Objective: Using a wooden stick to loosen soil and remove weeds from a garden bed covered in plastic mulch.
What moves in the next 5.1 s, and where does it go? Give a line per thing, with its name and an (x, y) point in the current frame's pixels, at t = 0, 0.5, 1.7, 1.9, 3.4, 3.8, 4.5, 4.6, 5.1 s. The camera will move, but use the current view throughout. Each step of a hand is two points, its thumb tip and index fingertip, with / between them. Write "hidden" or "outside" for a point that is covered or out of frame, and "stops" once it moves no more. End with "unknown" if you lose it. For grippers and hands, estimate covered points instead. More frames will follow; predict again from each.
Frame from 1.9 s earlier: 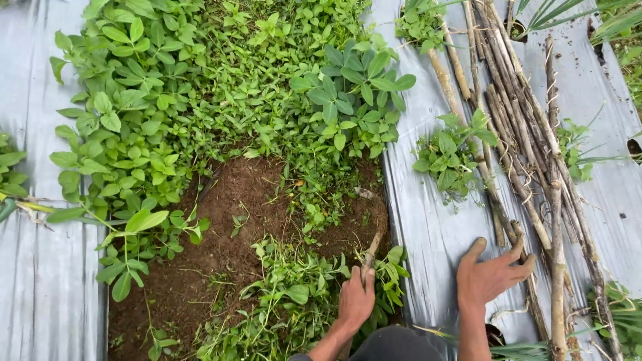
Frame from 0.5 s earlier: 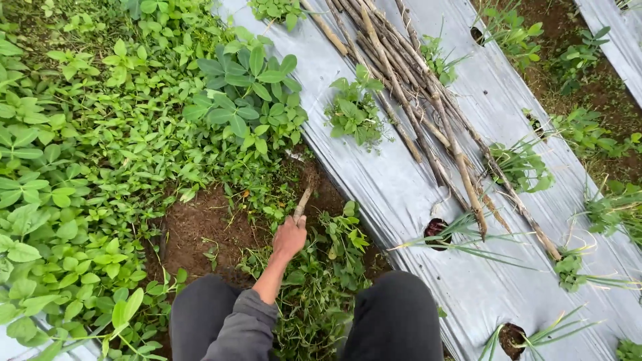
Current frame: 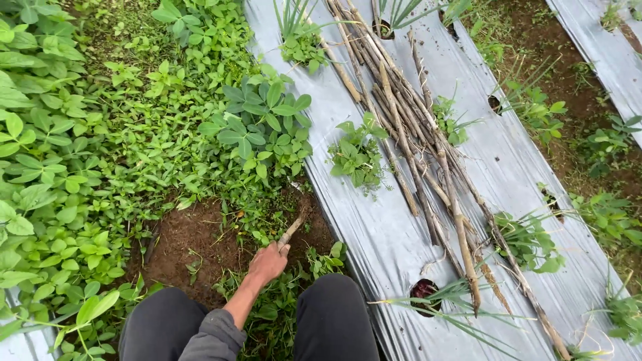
small weeding sickle with wooden handle: (282, 242) (286, 252) (304, 236) (305, 252) (294, 252) (300, 238) (294, 241) (288, 241) (298, 252)
left hand: (289, 250)/(279, 251) (292, 253)/(284, 257) (307, 233)/(309, 250) (304, 251)/(310, 269) (298, 252)/(301, 269) (299, 241)/(304, 254) (296, 244)/(298, 258) (290, 245)/(292, 258) (297, 255)/(302, 267)

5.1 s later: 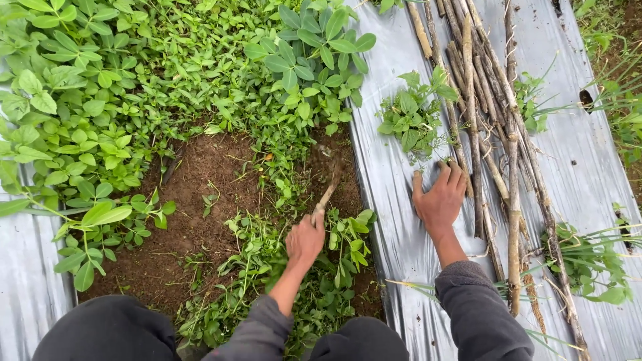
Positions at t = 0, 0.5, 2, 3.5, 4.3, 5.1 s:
small weeding sickle with wooden handle: (318, 214) (294, 240) (295, 237) (329, 224) hidden (314, 223)
left hand: (317, 216)/(319, 230) (290, 238)/(303, 257) (297, 238)/(298, 256) (321, 226)/(323, 241) (339, 192)/(339, 182) (322, 190)/(325, 187)

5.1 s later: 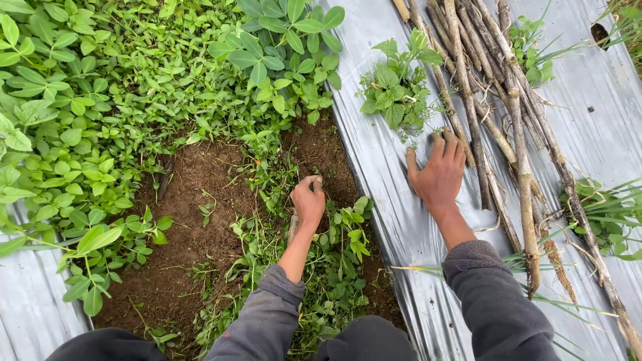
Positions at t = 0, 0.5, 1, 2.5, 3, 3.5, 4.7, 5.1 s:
small weeding sickle with wooden handle: (293, 227) (293, 227) hidden (298, 224) (286, 270) (300, 238) (311, 249) (314, 262)
left hand: (316, 180)/(320, 176) (323, 157)/(325, 151) (319, 134)/(320, 130) (300, 220)/(298, 229) (282, 262)/(288, 278) (300, 227)/(301, 239) (311, 234)/(318, 245) (317, 248)/(323, 261)

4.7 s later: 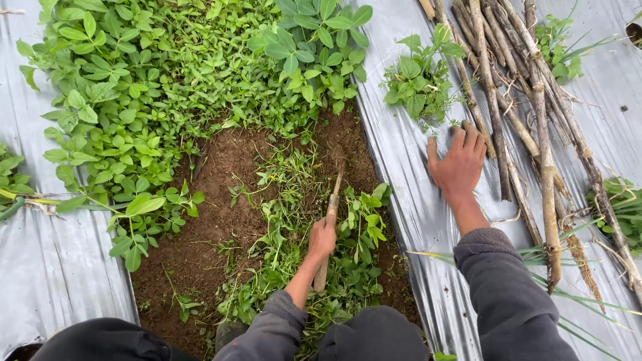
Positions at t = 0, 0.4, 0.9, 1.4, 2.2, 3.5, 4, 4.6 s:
small weeding sickle with wooden handle: (330, 221) (332, 233) (335, 244) (312, 251) (317, 242) (318, 209) (322, 239) (327, 249)
left hand: (329, 219)/(336, 230) (335, 232)/(339, 246) (335, 243)/(339, 255) (314, 251)/(318, 260) (319, 245)/(324, 259) (318, 215)/(321, 230) (320, 238)/(329, 258) (327, 249)/(330, 262)

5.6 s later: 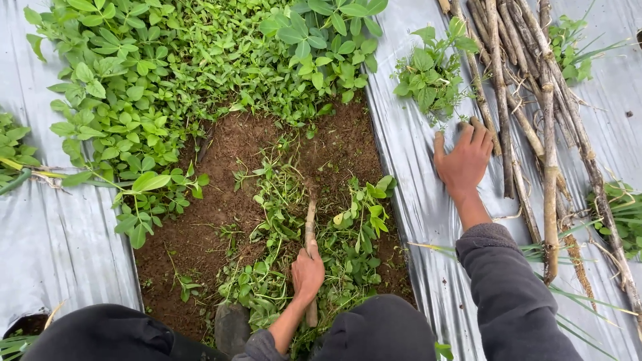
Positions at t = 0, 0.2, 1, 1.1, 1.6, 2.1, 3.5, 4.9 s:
small weeding sickle with wooden handle: (310, 246) (314, 218) (301, 242) (288, 237) (259, 203) (221, 201) (220, 199) (245, 229)
left hand: (314, 246)/(315, 257) (315, 220)/(314, 233) (308, 247)/(307, 269) (300, 247)/(296, 257) (255, 215)/(249, 213) (221, 215)/(215, 210) (219, 213)/(212, 211) (251, 241)/(245, 239)
right hand: (440, 135)/(464, 127) (441, 134)/(464, 126) (439, 133)/(463, 126) (438, 133)/(464, 125) (423, 133)/(459, 119) (286, 218)/(303, 191) (335, 176)/(342, 171) (329, 169)/(343, 162)

